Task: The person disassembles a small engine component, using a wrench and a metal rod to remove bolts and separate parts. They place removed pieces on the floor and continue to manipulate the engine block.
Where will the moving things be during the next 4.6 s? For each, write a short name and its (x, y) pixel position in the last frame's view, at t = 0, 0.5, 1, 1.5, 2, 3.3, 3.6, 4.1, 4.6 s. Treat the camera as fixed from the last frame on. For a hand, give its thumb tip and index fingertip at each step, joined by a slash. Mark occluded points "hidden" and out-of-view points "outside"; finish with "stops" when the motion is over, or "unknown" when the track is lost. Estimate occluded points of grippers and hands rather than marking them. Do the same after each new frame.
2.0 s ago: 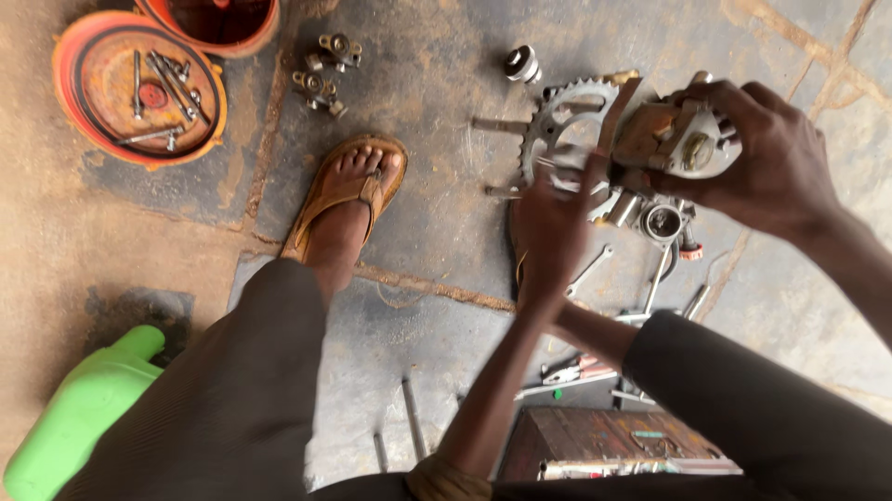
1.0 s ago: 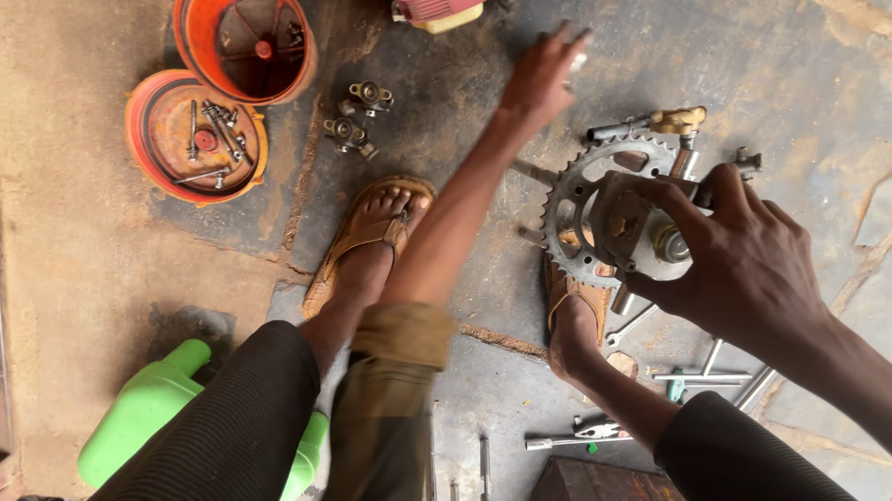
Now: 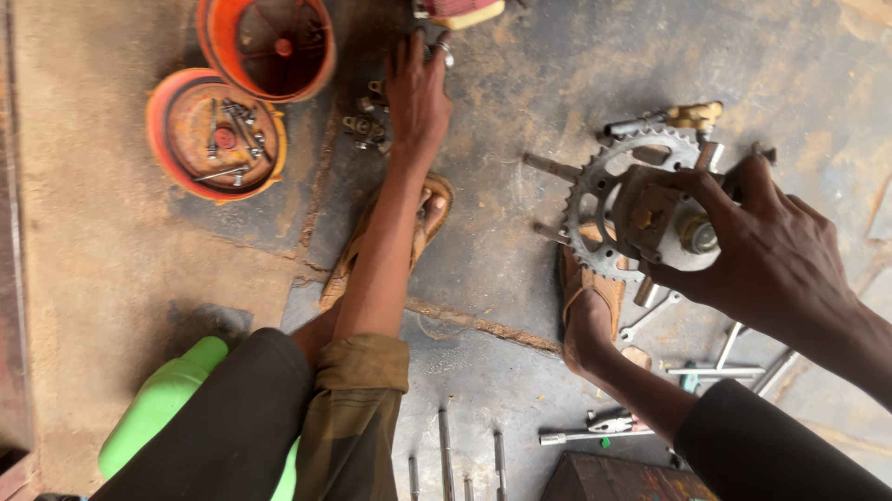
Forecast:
metal pump housing on toothed sprocket: (669, 223) (678, 227) (709, 228) (692, 202) (719, 202) (708, 176) (708, 180) (713, 175) (719, 176)
small steel shaft with bearings: (442, 54) (734, 109) stops
long T-handle socket wrench: (729, 344) (729, 344) (729, 344) (729, 344) (729, 344) outside outside outside outside
left hand: (431, 77)/(442, 33) (509, 108)/(505, 88) (735, 243)/(711, 166) (661, 240)/(721, 150) (691, 262)/(759, 158) (700, 236)/(765, 137) (692, 231)/(752, 142) (700, 233)/(765, 140) (728, 236)/(778, 150)
right hand: (653, 280)/(681, 177) (656, 276)/(675, 183) (791, 244)/(804, 186) (604, 383)/(616, 367) (698, 342)/(678, 335) outside outside outside outside

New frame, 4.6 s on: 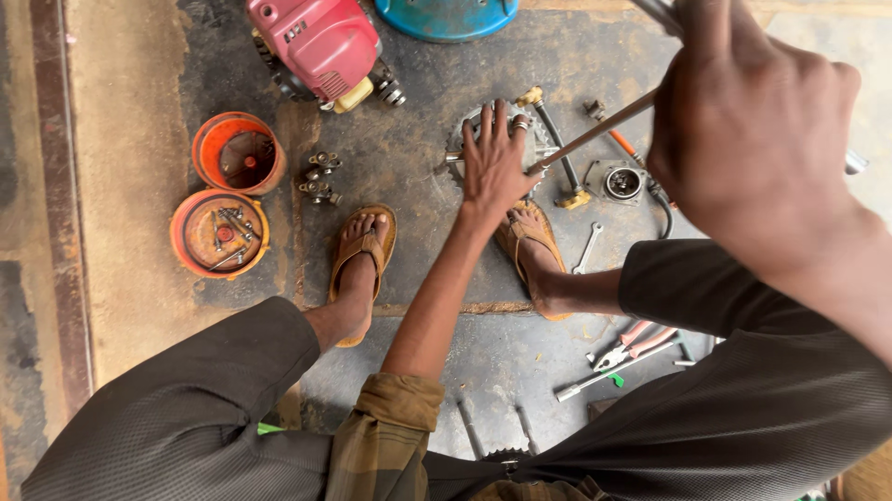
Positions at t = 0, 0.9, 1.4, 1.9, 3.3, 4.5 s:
long T-handle socket wrench: (620, 117) (596, 138) (584, 148) (582, 139) (599, 130) (595, 66)
left hand: (542, 178)/(518, 120) (522, 190)/(518, 122) stops

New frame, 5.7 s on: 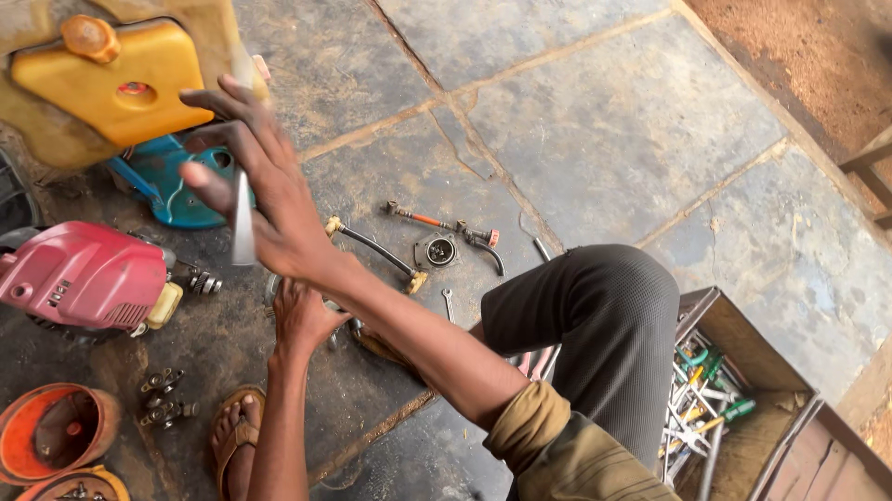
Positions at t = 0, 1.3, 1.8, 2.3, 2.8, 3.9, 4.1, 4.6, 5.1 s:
metal pump housing on toothed sprocket: (309, 296) (329, 285) (326, 286) (328, 284) (326, 282) (317, 285) stops
long T-handle socket wrench: (244, 223) (285, 221) (285, 231) (294, 247) (306, 234) (325, 219) (313, 217) (303, 213) (279, 227)
left hand: (360, 313)/(321, 256) (363, 314)/(326, 267) (364, 311)/(327, 261) (363, 311)/(329, 263) (364, 309)/(330, 263) (360, 309)/(310, 249) (368, 277)/(310, 259) (360, 277)/(307, 255) (359, 283)/(304, 260)
right hand: (192, 176)/(198, 142) (295, 141)/(269, 165) (291, 180)/(281, 174) (256, 171)/(275, 154) (324, 142)/(277, 140) (407, 149)/(378, 160) (385, 144)/(366, 169) (372, 135)/(349, 167) (304, 144)/(318, 181)

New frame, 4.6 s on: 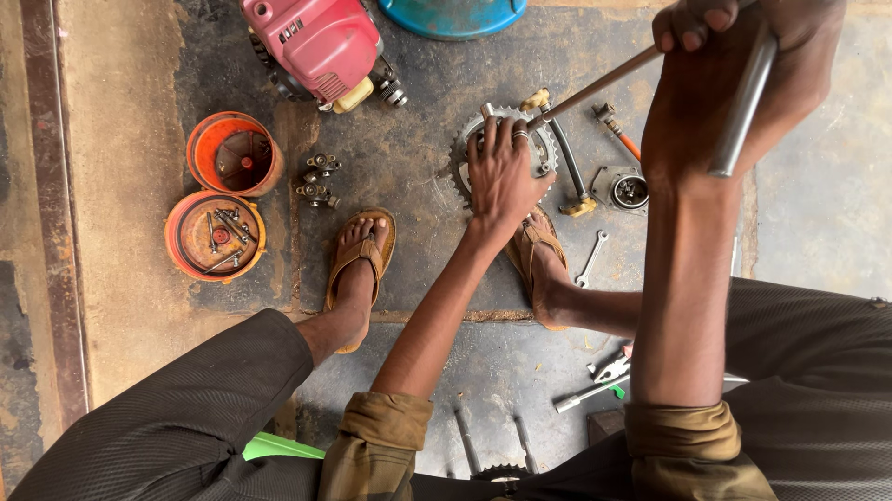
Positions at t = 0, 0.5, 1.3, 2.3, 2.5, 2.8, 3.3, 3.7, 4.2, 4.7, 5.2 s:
long T-handle socket wrench: (613, 75) (597, 80) (570, 90) (605, 117) (611, 103) (604, 122) (610, 117) (617, 113) (615, 103) (614, 109) (619, 116)
left hand: (550, 174)/(514, 121) (547, 179)/(511, 125) (539, 182)/(515, 138) (537, 204)/(531, 150) (540, 205)/(535, 136) (538, 209)/(532, 140) (539, 210)/(535, 141) (539, 211)/(535, 139) (539, 209)/(534, 140) (539, 212)/(537, 143) (540, 211)/(536, 151)
right hand: (814, 8)/(725, 42) outside/(685, 42) outside/(702, 53) outside/(711, 72) outside/(708, 59) (705, 41)/(729, 10) (780, 34)/(682, 80) (697, 47)/(742, 7) (770, 37)/(696, 76) (732, 60)/(680, 55) (804, 15)/(702, 105)

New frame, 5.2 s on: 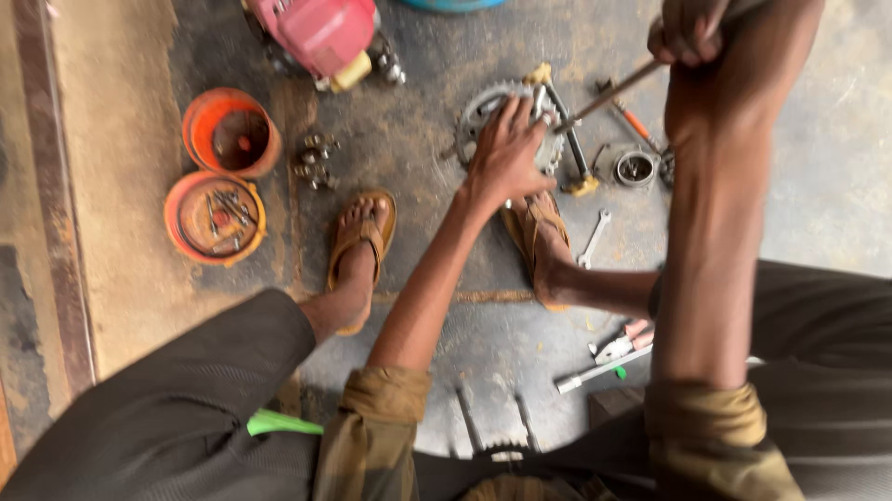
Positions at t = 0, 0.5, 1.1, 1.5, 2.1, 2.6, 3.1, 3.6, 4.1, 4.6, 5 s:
metal pump housing on toothed sprocket: (517, 135) (513, 143) (512, 143) (515, 149) (516, 144) (500, 151) (485, 159) (489, 154) (500, 145) (512, 152) (510, 149)
long T-handle socket wrench: (627, 84) (624, 82) (655, 63) (624, 74) (609, 53) (597, 30) (585, 9) outside outside (652, 70) (618, 63)
left hand: (545, 191)/(541, 130) (548, 194)/(532, 106) (513, 176)/(517, 88) (485, 184)/(511, 96) (535, 176)/(513, 117) (524, 181)/(515, 115) (517, 177)/(518, 115) (519, 185)/(525, 130) (519, 190)/(519, 133) (531, 194)/(532, 145) (529, 192)/(534, 150)
right hand: outside/(712, 70) (789, 35)/outside (839, 62)/outside (783, 69)/(781, 9) (652, 59)/(661, 10) outside outside outside outside/(593, 19) outside outside

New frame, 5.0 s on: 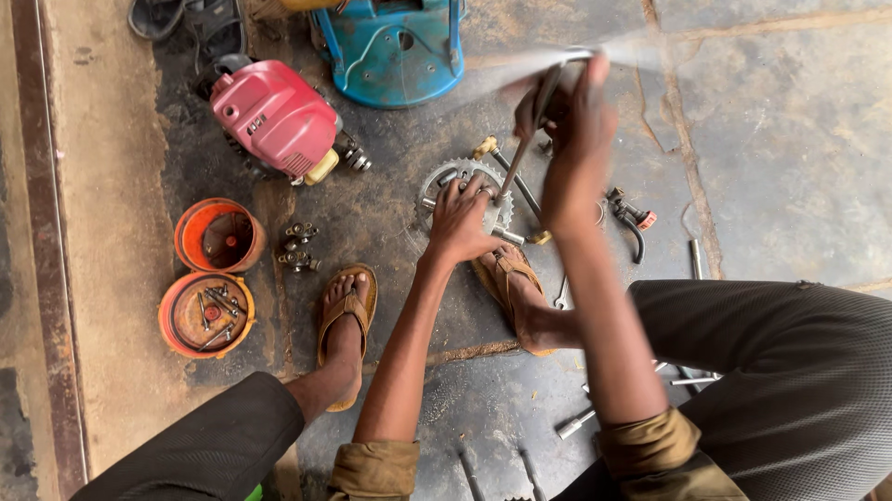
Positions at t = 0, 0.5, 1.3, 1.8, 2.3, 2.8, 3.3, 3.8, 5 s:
long T-handle socket wrench: (527, 139) (532, 146) (556, 145) (556, 164) (552, 169) (614, 182) (611, 187) (598, 190) (583, 196)
left hand: (495, 246)/(492, 208) (496, 244)/(492, 204) (498, 244)/(492, 199) (489, 241)/(493, 204) (504, 234)/(502, 199) (502, 198)/(495, 190) (461, 149)/(464, 164) (473, 186)/(466, 175) (477, 197)/(474, 185)
right hand: (586, 81)/(532, 61) (600, 81)/(551, 101) (596, 86)/(630, 51) (613, 44)/(582, 128) (676, 78)/(617, 130) (811, 71)/(729, 153) (783, 76)/(706, 143) (738, 85)/(672, 176) (699, 101)/(648, 91)

